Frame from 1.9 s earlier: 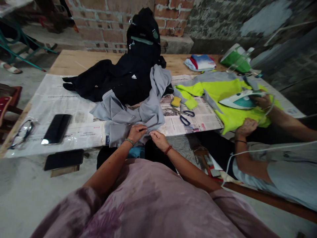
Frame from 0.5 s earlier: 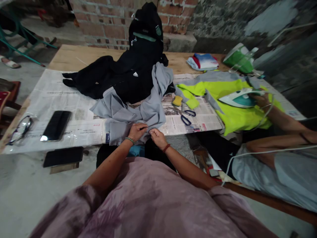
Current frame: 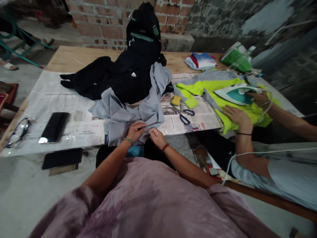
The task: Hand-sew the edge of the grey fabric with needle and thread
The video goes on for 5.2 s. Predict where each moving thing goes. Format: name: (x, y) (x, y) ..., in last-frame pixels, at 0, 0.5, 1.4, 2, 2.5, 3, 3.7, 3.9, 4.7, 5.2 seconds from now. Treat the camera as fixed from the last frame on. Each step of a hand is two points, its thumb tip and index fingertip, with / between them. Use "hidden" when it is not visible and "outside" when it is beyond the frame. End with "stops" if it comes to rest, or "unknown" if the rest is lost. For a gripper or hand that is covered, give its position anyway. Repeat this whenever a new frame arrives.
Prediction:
right hand: (149, 131)/(148, 134) (149, 131)/(148, 134) (148, 131)/(147, 133) (148, 132)/(148, 135) (149, 132)/(149, 135) (148, 129)/(148, 133) (151, 122)/(152, 125) (146, 125)/(146, 128) (148, 123)/(148, 122) (147, 124)/(147, 124)

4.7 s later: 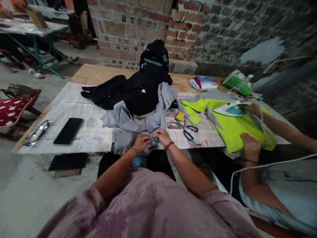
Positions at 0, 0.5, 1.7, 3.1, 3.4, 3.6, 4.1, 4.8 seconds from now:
sewing needle with thread: (153, 136) (152, 136) (168, 111) hidden hidden (181, 91) (160, 131) (159, 133)
right hand: (153, 134)/(154, 134) (152, 135)/(153, 136) (170, 113)/(166, 113) unknown

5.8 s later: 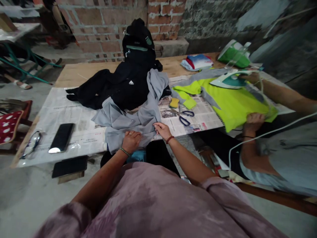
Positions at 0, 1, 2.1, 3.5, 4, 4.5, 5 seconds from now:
sewing needle with thread: (153, 124) (154, 124) (148, 133) (160, 129) (151, 130) (147, 132) (149, 130)
right hand: (155, 125)/(153, 125) (155, 125)/(153, 125) (149, 137)/(149, 131) (163, 132)/(159, 129) (154, 133)/(150, 131) (148, 132)/(147, 132) (150, 129)/(151, 133)

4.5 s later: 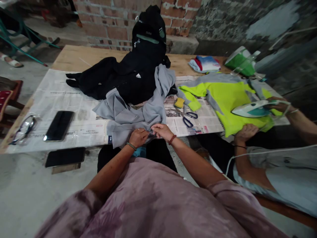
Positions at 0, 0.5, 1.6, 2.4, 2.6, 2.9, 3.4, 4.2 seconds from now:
sewing needle with thread: (151, 128) (153, 127) (151, 127) (150, 127) (150, 127) (149, 128) (153, 122) (147, 129)

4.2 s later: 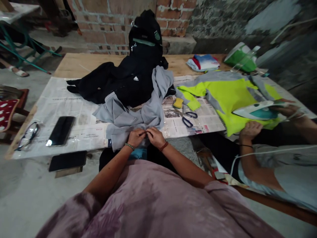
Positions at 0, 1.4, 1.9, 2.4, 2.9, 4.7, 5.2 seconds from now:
sewing needle with thread: (146, 131) (145, 130) (147, 120) (134, 137) (159, 112) hidden (171, 108)
right hand: (148, 133)/(145, 132) (146, 129)/(144, 129) (147, 121)/(147, 122) (139, 133)/(139, 133) (162, 117)/(158, 116) unknown

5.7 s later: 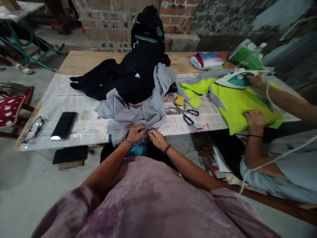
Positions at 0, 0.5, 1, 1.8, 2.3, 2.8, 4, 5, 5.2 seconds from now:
sewing needle with thread: (148, 132) (147, 131) (147, 131) (142, 134) (142, 130) (142, 131) (148, 121) (145, 125) (144, 125)
right hand: (149, 134)/(147, 136) (148, 133)/(147, 136) (148, 133)/(146, 135) (141, 132)/(143, 135) (143, 131)/(143, 134) (143, 132)/(142, 133) (149, 122)/(147, 123) (145, 122)/(146, 123) (144, 123)/(145, 124)

